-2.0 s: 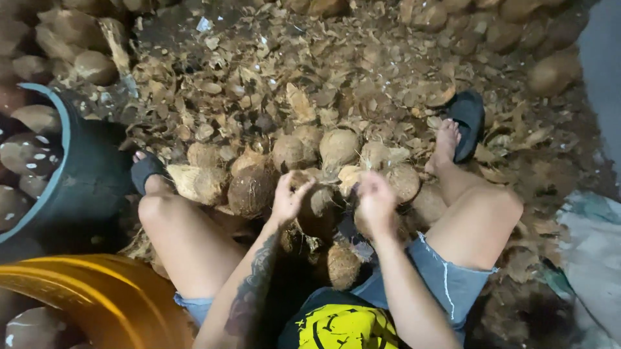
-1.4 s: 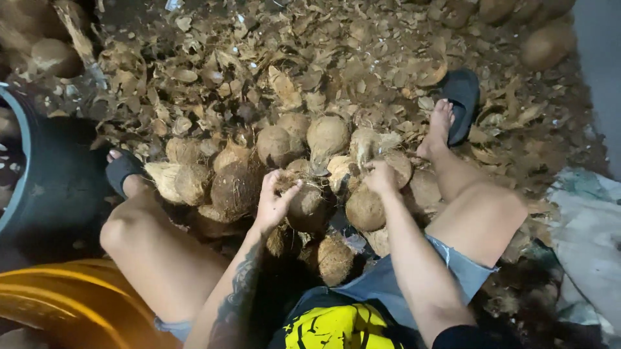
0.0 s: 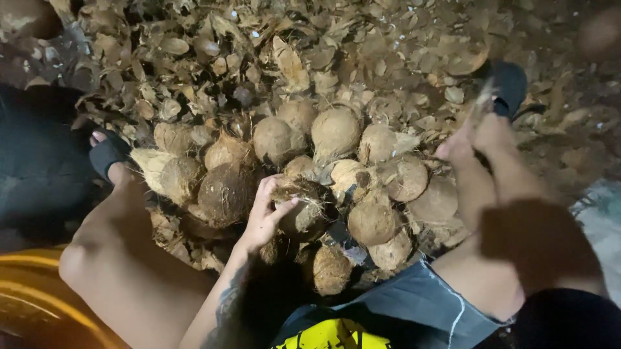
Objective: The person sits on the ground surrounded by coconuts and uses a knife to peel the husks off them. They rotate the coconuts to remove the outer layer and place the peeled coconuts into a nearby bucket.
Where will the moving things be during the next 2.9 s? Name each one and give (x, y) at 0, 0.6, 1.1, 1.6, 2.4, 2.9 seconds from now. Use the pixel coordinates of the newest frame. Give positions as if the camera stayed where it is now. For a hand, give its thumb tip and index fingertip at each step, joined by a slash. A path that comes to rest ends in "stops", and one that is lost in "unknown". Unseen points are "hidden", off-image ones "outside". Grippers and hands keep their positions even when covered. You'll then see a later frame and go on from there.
coconut being peeled: (305, 210) (298, 215) (294, 216) (294, 203) (305, 216) (297, 214)
tuft of coconut husk: hidden hidden hidden hidden (309, 187) (310, 204)
left hand: (295, 199)/(290, 182) (282, 209)/(285, 182) (290, 220)/(286, 187) (313, 230)/(284, 180) (315, 245)/(296, 194) (314, 231)/(291, 192)
right hand: (472, 129)/(480, 136) (302, 203)/(295, 180) (291, 183)/(289, 190) (296, 189)/(295, 182) (316, 182)/(315, 187) (304, 216)/(315, 191)

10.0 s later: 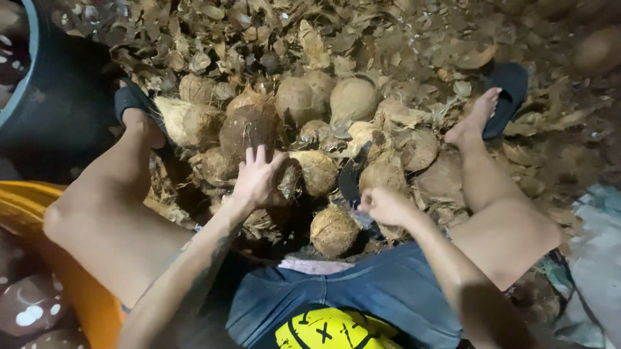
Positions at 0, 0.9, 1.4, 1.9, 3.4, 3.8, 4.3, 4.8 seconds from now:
coconut being peeled: (276, 179) (298, 165) (295, 156) (297, 160) (293, 159) (295, 159) (299, 159) (303, 159)
curved knife with pink handle: (351, 191) (351, 186) (359, 190) (350, 186) (322, 200) (319, 203) (328, 184) (343, 206)
left hand: (282, 206)/(282, 158) (304, 158)/(293, 140) (310, 151)/(292, 130) (284, 134)/(291, 135) (278, 139)/(286, 138) (278, 139)/(287, 139) (279, 137)/(285, 138) (285, 135)/(288, 137)
right hand: (361, 213)/(365, 212) (353, 218)/(357, 221) (347, 216)/(351, 213) (336, 235)/(338, 235) (324, 240)/(324, 240) (324, 232)/(326, 235) (329, 251)/(330, 245) (320, 252)/(323, 272)

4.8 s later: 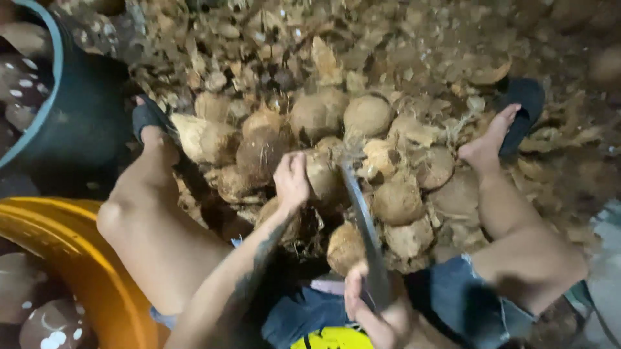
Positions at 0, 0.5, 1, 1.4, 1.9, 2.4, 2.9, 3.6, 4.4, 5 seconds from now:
coconut being peeled: (318, 176) (316, 176) (313, 177) (310, 178) (309, 181) (320, 184) (324, 189) (311, 181) (313, 177) (313, 177)
curved knife with pink handle: (365, 233) (336, 213) (348, 217) (350, 213) (364, 214) (384, 197) (382, 185) (411, 170) (417, 257) (408, 278)
curved coconut shell piece: hidden hidden hidden hidden (340, 158) (347, 168) (361, 164) (379, 158) hidden hidden
left hand: (302, 155)/(303, 155) (297, 155)/(300, 158) (292, 158)/(295, 163) (289, 159)/(295, 161) (314, 161)/(296, 156) (320, 174)/(313, 156) (326, 180)/(323, 160) (310, 168)/(297, 162) (304, 157)/(302, 156) (305, 154)/(299, 157)
right hand: (342, 279)/(346, 299) (335, 253)/(342, 252) (334, 251)/(338, 243) (346, 246)/(346, 241) (351, 230)/(354, 228) (360, 189)/(365, 198) (351, 189)/(369, 189) (384, 176)/(391, 174) (359, 266)/(368, 273) (347, 263)/(351, 258)

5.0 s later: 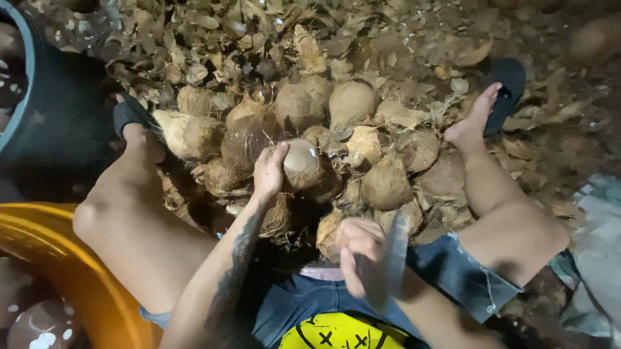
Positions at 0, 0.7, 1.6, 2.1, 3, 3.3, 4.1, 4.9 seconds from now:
curved knife with pink handle: (394, 257) hidden (411, 198) (341, 198) (340, 195) (358, 196) (339, 198) (343, 206)
left hand: (290, 141)/(285, 146) (281, 145)/(283, 149) (273, 148)/(274, 150) (291, 151)/(285, 146) (288, 151)/(283, 154) (288, 147)/(288, 160) (291, 153)/(291, 160) (288, 158)/(278, 158)
right hand: (335, 246)/(338, 241) (339, 235)/(340, 232) (355, 250)/(359, 251) (339, 226)/(337, 222) (337, 225)/(335, 222) (348, 234)/(347, 239) (331, 242)/(332, 245) (337, 248)/(333, 249)

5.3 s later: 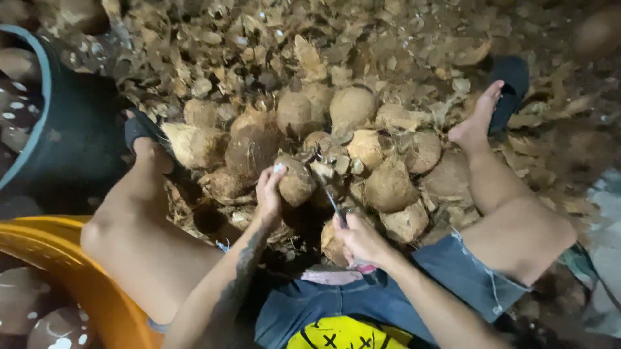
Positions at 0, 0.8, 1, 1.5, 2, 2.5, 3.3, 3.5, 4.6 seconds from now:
coconut being peeled: (294, 180) (293, 185) (293, 186) (291, 186) (291, 186) (291, 185) (289, 193) (291, 187) (293, 184)
curved knife with pink handle: (337, 208) (358, 221) (335, 199) (320, 212) (357, 227) (362, 210) (327, 218) (334, 215) (359, 228)
left hand: (285, 164)/(283, 165) (278, 159)/(301, 175) (281, 159)/(297, 176) (286, 157)/(290, 175) (279, 159)/(288, 175) (283, 154)/(299, 172) (278, 163)/(292, 178) (279, 161)/(292, 177) (273, 163)/(291, 166)
right hand: (338, 237)/(335, 235) (337, 254)/(344, 258) (343, 237)/(342, 236) (339, 246)/(338, 247) (335, 250)/(339, 241) (341, 248)/(345, 255) (338, 242)/(341, 245) (332, 259)/(333, 258) (345, 261)/(349, 263)

